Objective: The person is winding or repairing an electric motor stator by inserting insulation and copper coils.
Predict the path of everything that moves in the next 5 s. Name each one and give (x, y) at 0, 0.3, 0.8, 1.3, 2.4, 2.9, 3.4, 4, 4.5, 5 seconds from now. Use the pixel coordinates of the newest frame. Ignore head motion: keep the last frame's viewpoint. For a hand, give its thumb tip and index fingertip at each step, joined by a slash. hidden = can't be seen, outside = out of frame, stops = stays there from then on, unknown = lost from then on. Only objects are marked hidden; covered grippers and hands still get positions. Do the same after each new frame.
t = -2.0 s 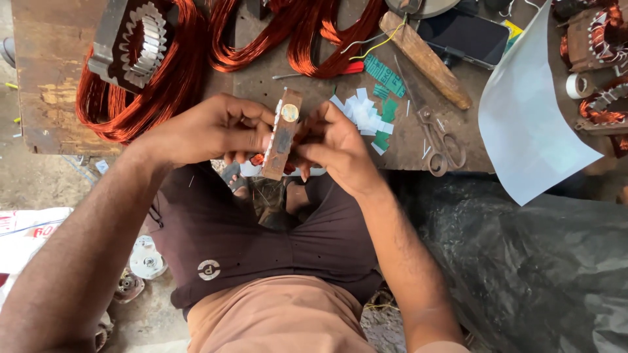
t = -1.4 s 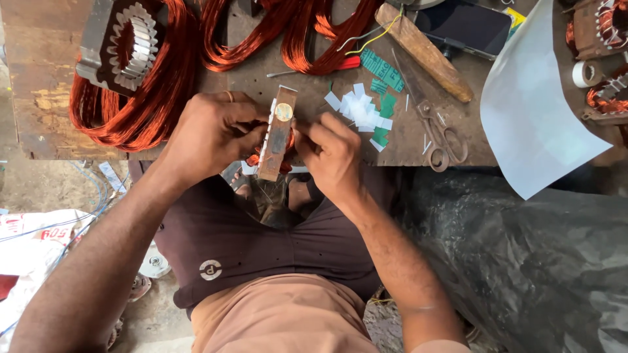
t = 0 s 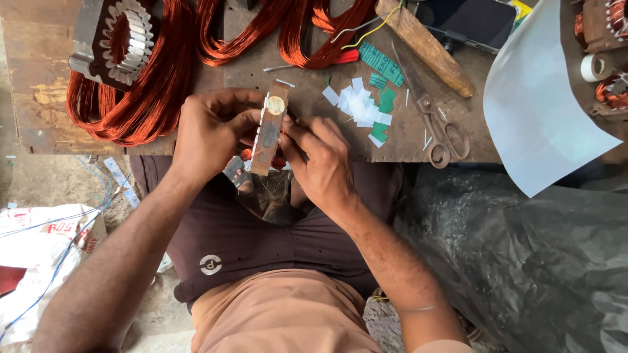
small white insulation paper piece: hidden hidden hidden hidden (331, 151) (331, 174) (323, 186) (291, 125) (291, 123) hidden
left hand: (260, 112)/(264, 107) (264, 108)/(263, 106) (264, 118)/(275, 80) (264, 121)/(275, 83) (291, 181)/(287, 171) (318, 190)/(322, 162) (315, 193)/(320, 180) (258, 109)/(256, 83) (272, 117)/(278, 83) (271, 116)/(278, 83)
right hand: (284, 139)/(285, 119) (285, 136)/(288, 119) (289, 139)/(293, 124) (290, 137)/(295, 129) (331, 163)/(338, 145) (344, 175)/(345, 165) (324, 193)/(334, 179) (305, 137)/(308, 126) (293, 137)/(296, 128) (293, 136)/(296, 124)

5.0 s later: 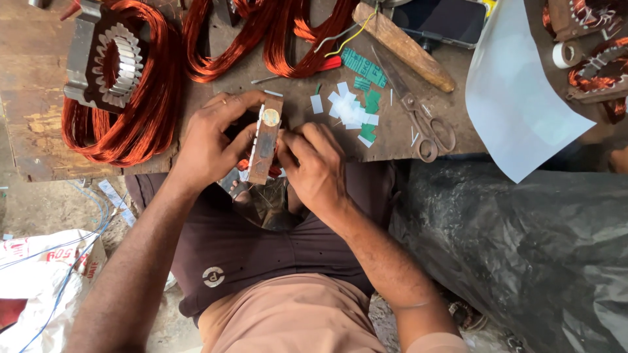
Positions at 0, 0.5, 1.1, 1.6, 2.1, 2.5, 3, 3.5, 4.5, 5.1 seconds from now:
small rusty stator with copper coils and a round brass-colored cap: (265, 140) (266, 141) (267, 141) (266, 143) (269, 140) (269, 138) (269, 139) (270, 139) (269, 145) (282, 124)
left hand: (258, 128)/(263, 96) (258, 129)/(262, 96) (256, 130)/(265, 97) (250, 131)/(262, 95) (261, 130)/(269, 96) (264, 128)/(267, 93) (262, 128)/(267, 94) (254, 128)/(269, 97) (293, 171)/(254, 122) (302, 104)/(294, 102)
right hand: (282, 146)/(283, 134) (287, 147)/(285, 135) (285, 139)/(286, 130) (283, 136)/(285, 130) (283, 141)/(291, 123) (282, 139)/(288, 136) (282, 141)/(286, 135) (280, 133)/(295, 128) (294, 166)/(286, 152) (258, 173)/(264, 160)

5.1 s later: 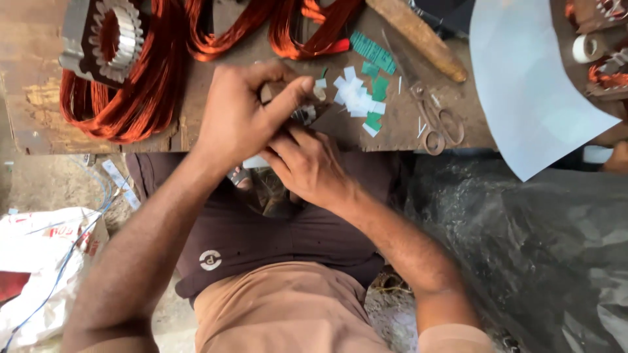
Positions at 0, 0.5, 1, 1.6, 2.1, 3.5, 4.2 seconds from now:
small rusty stator with copper coils and a round brass-colored cap: (285, 104) (283, 107) (281, 108) (276, 111) (269, 138) (285, 108) (289, 104)
left hand: (306, 86)/(298, 84) (299, 82)/(295, 82) (309, 86)/(303, 85) (280, 92)/(288, 91) (277, 91)/(269, 102) (307, 97)/(307, 88) (315, 93)/(310, 84)
right hand: (260, 157)/(266, 144) (258, 159)/(267, 143) (265, 152)/(273, 142) (274, 151)/(271, 137) (290, 174)/(293, 146) (272, 153)/(267, 140) (264, 140)/(268, 135)

